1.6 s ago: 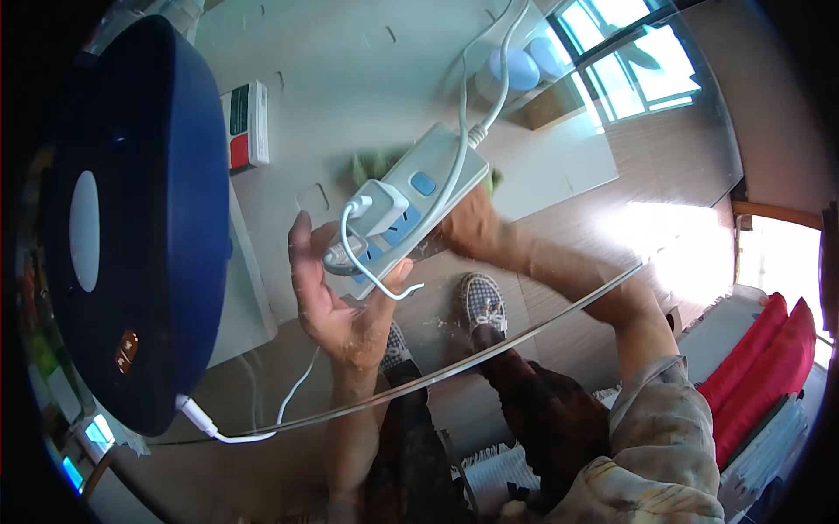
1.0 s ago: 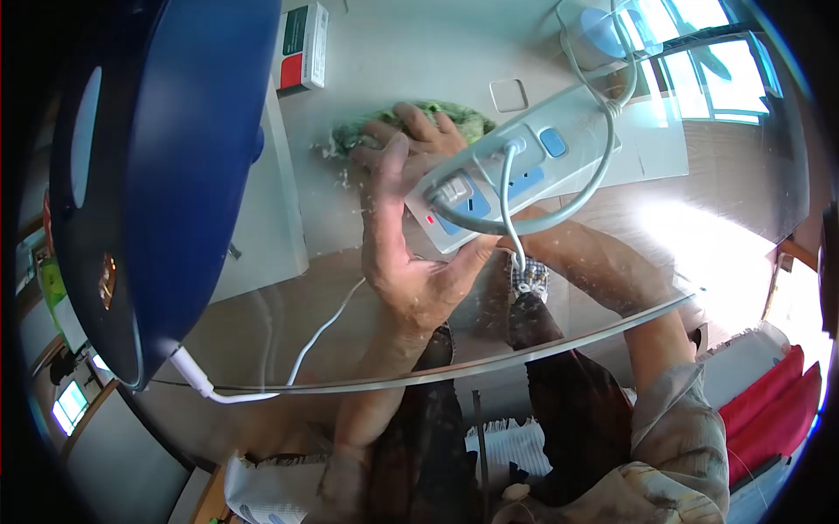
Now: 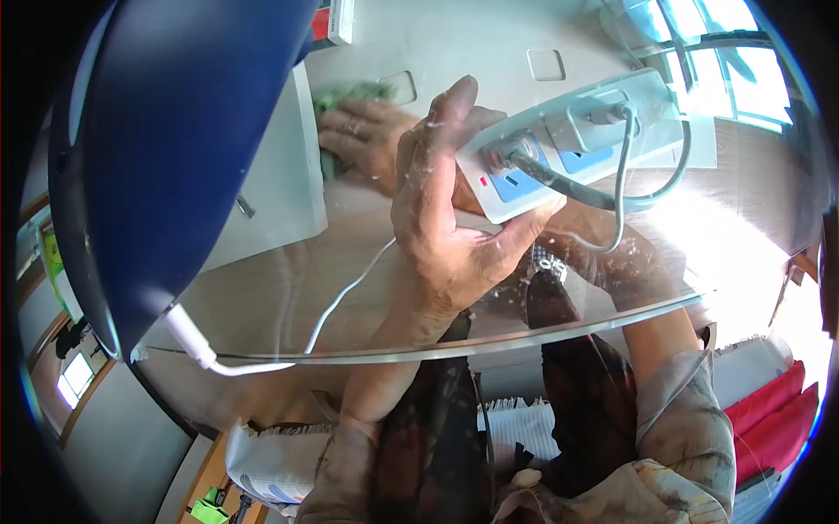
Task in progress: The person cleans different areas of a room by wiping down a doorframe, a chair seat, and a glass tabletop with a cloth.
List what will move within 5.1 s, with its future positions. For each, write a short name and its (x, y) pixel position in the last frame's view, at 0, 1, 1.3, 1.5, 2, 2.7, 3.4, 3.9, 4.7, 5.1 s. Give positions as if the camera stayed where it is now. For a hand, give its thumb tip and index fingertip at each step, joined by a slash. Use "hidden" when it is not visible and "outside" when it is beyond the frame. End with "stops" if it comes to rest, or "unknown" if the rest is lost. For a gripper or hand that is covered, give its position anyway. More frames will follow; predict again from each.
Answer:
green cleaning cloth: (346, 110) (337, 171) (360, 175) (437, 46) outside (678, 117) outside outside (661, 131) (599, 11)
white power strip with plugs: (566, 144) (580, 145) (568, 145) (563, 143) (562, 145) (460, 54) (432, 48) stops
left hand: (549, 202)/(468, 101) (569, 205)/(489, 87) (562, 208)/(471, 93) (558, 207)/(466, 94) (567, 211)/(474, 106) (482, 113)/(393, 63) (450, 86)/(375, 57) (452, 82)/(376, 54) stops
right hand: (375, 116)/(352, 93) (448, 165)/(422, 140) (424, 144)/(397, 127) (506, 60)/(487, 31) (418, 0)/outside (662, 138)/(673, 110) (725, 91)/(733, 76) (709, 84)/(715, 69) (652, 162)/(667, 131) (599, 43)/(607, 14)

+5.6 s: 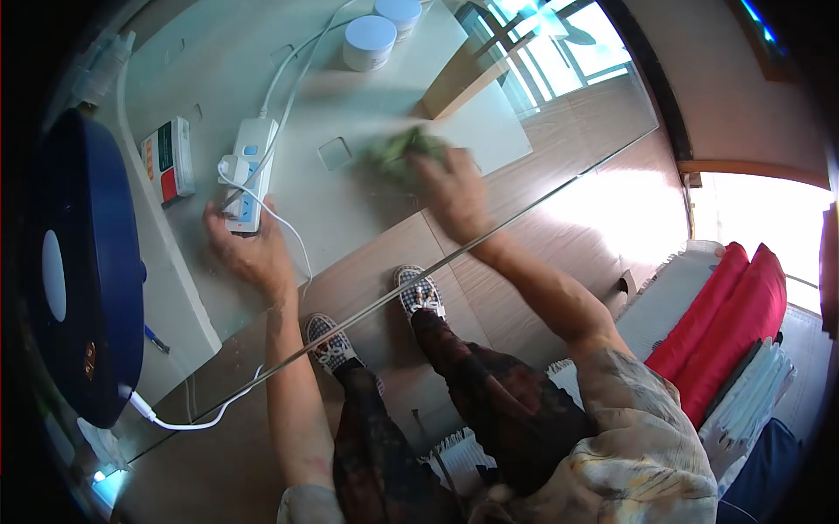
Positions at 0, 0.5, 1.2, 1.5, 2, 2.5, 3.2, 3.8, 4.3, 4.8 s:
green cleaning cloth: (406, 156) (404, 192) (648, 109) (311, 284) (215, 364) (205, 352) (202, 341) (207, 328) (196, 334) (211, 319)
white power strip with plugs: (249, 174) (247, 173) (232, 219) stops
crumpled white tissue: (100, 443) (100, 443) (100, 443) (100, 443) (93, 439) (108, 426) hidden hidden hidden hidden
left hand: (268, 202)/(213, 202) (264, 200)/(211, 202) (329, 327)/(296, 294) (313, 457)/(295, 430) unknown
right hand: (425, 178)/(414, 148) (418, 219)/(411, 190) (658, 128)/(672, 100) (384, 311)/(344, 252) (292, 377)/(215, 358) (287, 366)/(200, 346) (271, 356)/(198, 340) (265, 349)/(201, 313) (264, 354)/(216, 328) (263, 338)/(212, 317)

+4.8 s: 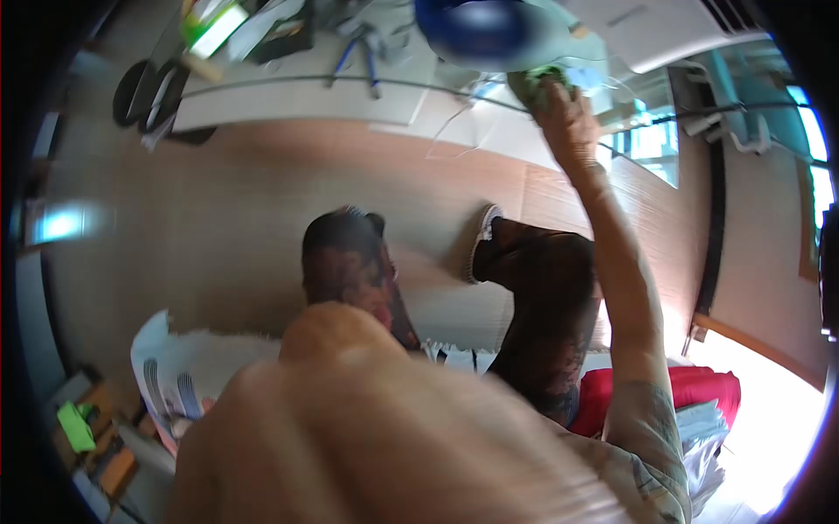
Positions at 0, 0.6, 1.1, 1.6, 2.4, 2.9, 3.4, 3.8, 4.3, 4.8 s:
green cleaning cloth: (536, 86) (536, 83) (538, 85) (542, 82) (545, 81) (543, 82) (544, 82) (540, 83) (541, 86) (520, 74)
crumpled white tissue: hidden hidden hidden hidden (594, 493) (669, 518) (623, 164) (491, 7) (511, 21) (496, 80)
right hand: (537, 105)/(541, 86) (542, 101)/(545, 80) (539, 108)/(545, 83) (546, 100)/(548, 88) (550, 104)/(551, 91) (549, 102)/(550, 88) (552, 106)/(553, 90) (549, 104)/(549, 88) (545, 101)/(547, 86) (512, 113)/(518, 77)

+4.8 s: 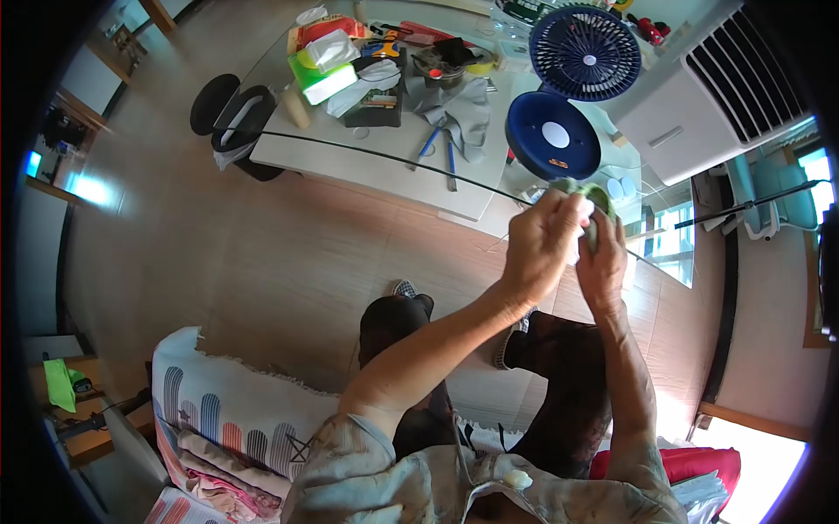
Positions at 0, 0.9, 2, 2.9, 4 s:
green cleaning cloth: (590, 204) (414, 89) (410, 119) (460, 102) (402, 150)
crumpled white tissue: (582, 216) (470, 180) (492, 178) (513, 192) (539, 197)
left hand: (581, 202)/(584, 221) (465, 173)/(467, 181) (479, 169)/(487, 179) (512, 186)/(515, 193) (535, 188)/(533, 193)
right hand: (579, 234)/(588, 206) (421, 101)/(424, 88) (432, 135)/(429, 113) (467, 122)/(470, 104) (410, 170)/(404, 143)

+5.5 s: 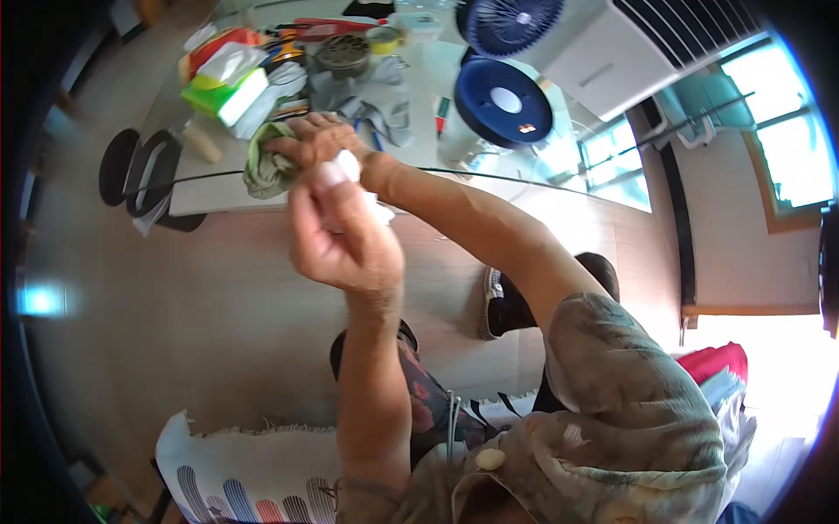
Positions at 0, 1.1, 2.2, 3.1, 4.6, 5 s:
green cleaning cloth: (269, 160) (630, 187) (516, 222) (542, 258) (376, 138) (343, 128)
crumpled white tissue: (354, 183) (433, 168) (439, 167) (420, 160) hidden hidden
left hand: (327, 170)/(345, 164) (436, 145)/(439, 141) (441, 144)/(443, 139) (425, 139)/(427, 133) (509, 147)/(517, 148) (512, 139)/(516, 141)
right hand: (289, 173)/(270, 148) (627, 197)/(632, 188) (522, 227)/(517, 215) (546, 267)/(544, 261) (389, 152)/(380, 134) (352, 134)/(345, 120)

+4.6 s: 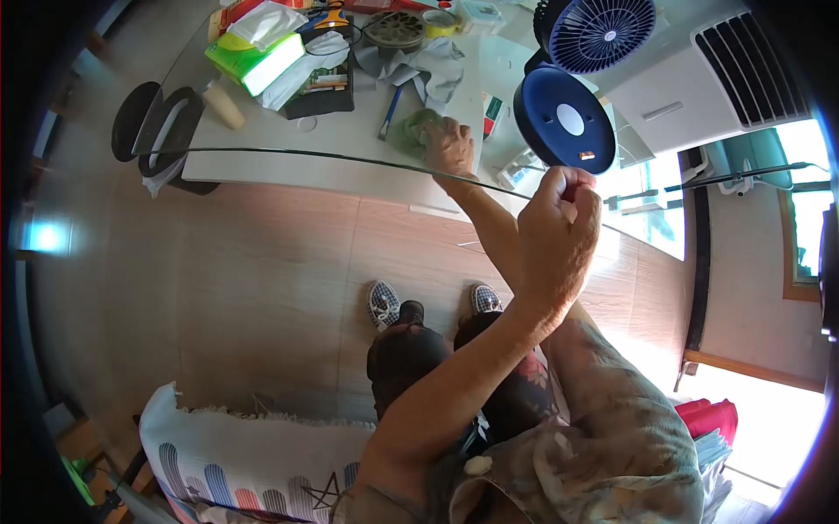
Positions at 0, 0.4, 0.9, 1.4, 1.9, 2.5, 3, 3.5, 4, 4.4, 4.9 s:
green cleaning cloth: (419, 131) (385, 114) (398, 126) (374, 122) (455, 99) (441, 87) (432, 125) (430, 127) (450, 122) (449, 113) (429, 70)
crumpled white tissue: hidden hidden hidden hidden hidden (534, 163) (314, 234) hidden hidden hidden hidden
gray fabric piece: (419, 68) (419, 68) (419, 68) (419, 68) (419, 68) (419, 68) (419, 68) (393, 78) (396, 104) (386, 106) (384, 92)
left hand: (582, 188)/(589, 189) (588, 179)/(590, 181) (581, 178)/(586, 182) (573, 170)/(575, 169) (570, 169)/(574, 169) (524, 147)/(518, 138) (308, 205)/(306, 198) (412, 92)/(380, 75) (386, 111)/(374, 100) (377, 118)/(362, 113) (366, 113)/(354, 109)
right hand: (430, 149)/(425, 127) (394, 122)/(388, 106) (410, 133)/(408, 119) (384, 127)/(388, 114) (453, 106)/(468, 99) (442, 94)/(453, 86) (435, 149)/(435, 127) (434, 149)/(433, 128) (445, 147)/(457, 121) (450, 128)/(465, 109) (429, 83)/(435, 68)

